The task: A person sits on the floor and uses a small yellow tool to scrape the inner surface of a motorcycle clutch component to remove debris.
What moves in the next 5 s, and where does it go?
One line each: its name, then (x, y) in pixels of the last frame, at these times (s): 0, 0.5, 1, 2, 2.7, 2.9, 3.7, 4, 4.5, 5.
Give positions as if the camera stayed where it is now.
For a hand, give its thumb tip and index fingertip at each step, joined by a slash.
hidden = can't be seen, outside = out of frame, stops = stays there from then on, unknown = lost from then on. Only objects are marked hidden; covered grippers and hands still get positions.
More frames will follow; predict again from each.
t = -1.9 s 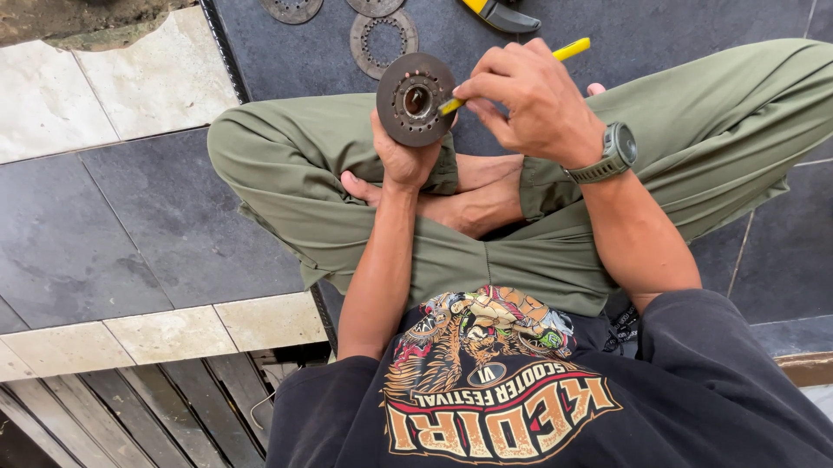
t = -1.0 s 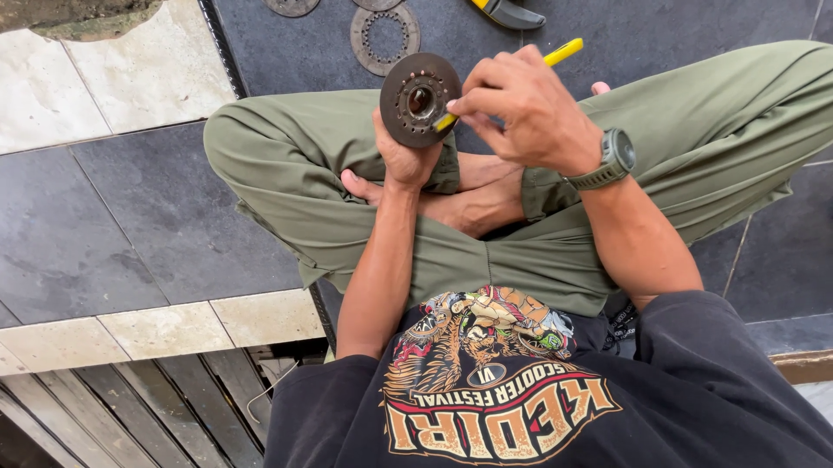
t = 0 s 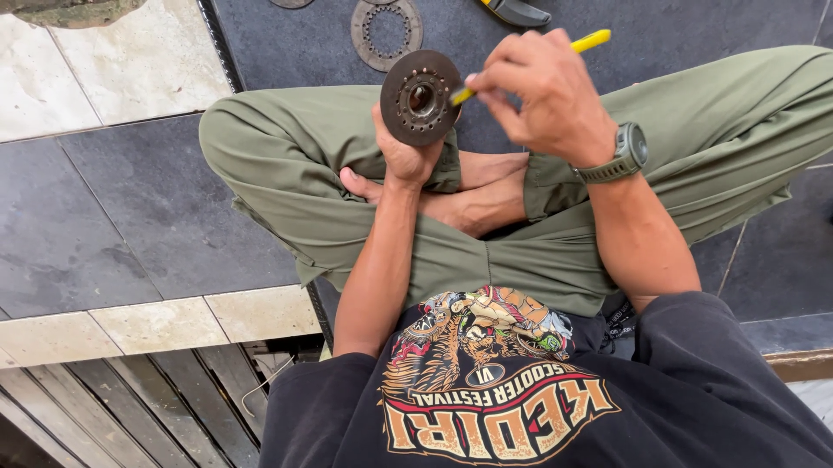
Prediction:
thin yellow scraper tool: (528, 68) (483, 108) (495, 96) (503, 91) (511, 81) (520, 78) (517, 76) (505, 87) (509, 81) (521, 71)
left hand: (386, 98)/(409, 86) (394, 94)/(414, 81) (387, 93)/(406, 75) (387, 93)/(410, 78) (386, 83)/(414, 67) (391, 85)/(413, 67) (393, 88)/(418, 74) stops
right hand: (484, 89)/(478, 88) (451, 126)/(438, 120) (459, 117)/(448, 111) (467, 120)/(456, 116) (473, 113)/(464, 109) (480, 109)/(471, 103) (480, 111)/(471, 106) (473, 119)/(462, 115) (476, 115)/(465, 112) (483, 104)/(474, 100)

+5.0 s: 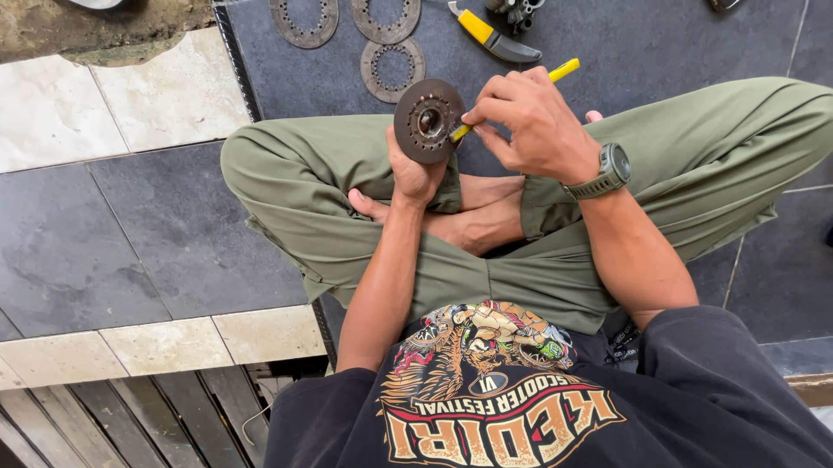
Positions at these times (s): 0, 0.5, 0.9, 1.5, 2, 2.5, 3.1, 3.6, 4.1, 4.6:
round brown metal clutch hub: (429, 121) (431, 111) (432, 112) (426, 105) (425, 106) (428, 113) stops

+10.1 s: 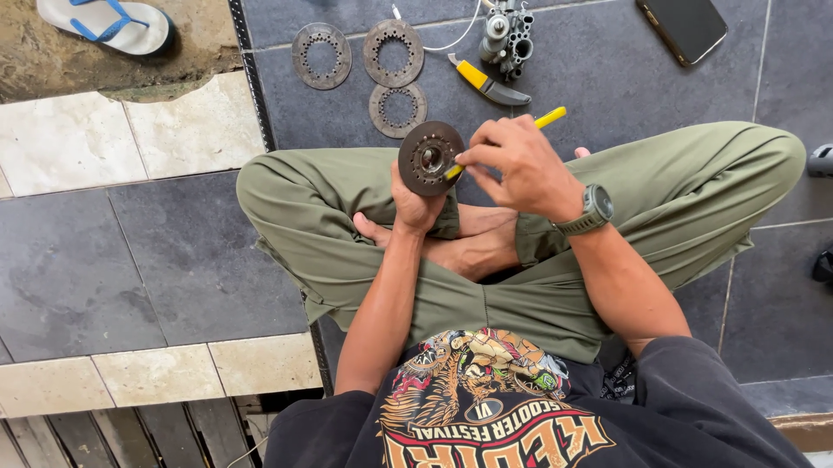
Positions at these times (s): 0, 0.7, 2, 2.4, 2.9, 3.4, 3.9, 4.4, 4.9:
thin yellow scraper tool: (504, 144) (512, 134) (502, 144) (505, 149) (498, 156) (495, 155) (507, 146) (501, 155) (492, 160)
left hand: (402, 151)/(428, 165) (399, 152)/(427, 169) (400, 155)/(425, 141) (402, 155)/(428, 150) (396, 155)/(430, 156) (397, 155)/(429, 158) (397, 155)/(424, 160) (405, 150)/(424, 173) (402, 153)/(422, 167)

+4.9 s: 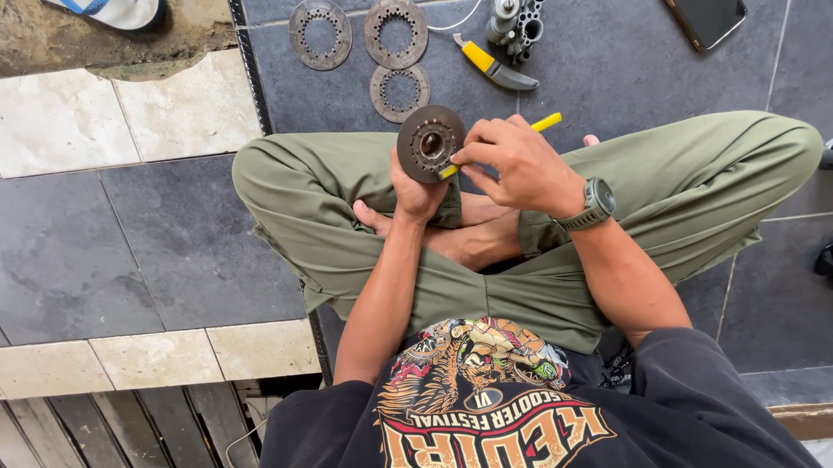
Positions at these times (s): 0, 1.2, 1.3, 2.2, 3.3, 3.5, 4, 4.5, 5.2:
left hand: (405, 138)/(426, 152) (399, 136)/(424, 152) (398, 136)/(422, 151) (400, 135)/(420, 152) (406, 132)/(417, 158) (401, 139)/(423, 134) (403, 136)/(419, 146) (410, 133)/(422, 156) (400, 139)/(425, 129)
right hand: (463, 165)/(465, 165) (463, 163)/(461, 161) (463, 162)/(461, 160) (467, 159)/(465, 145) stops

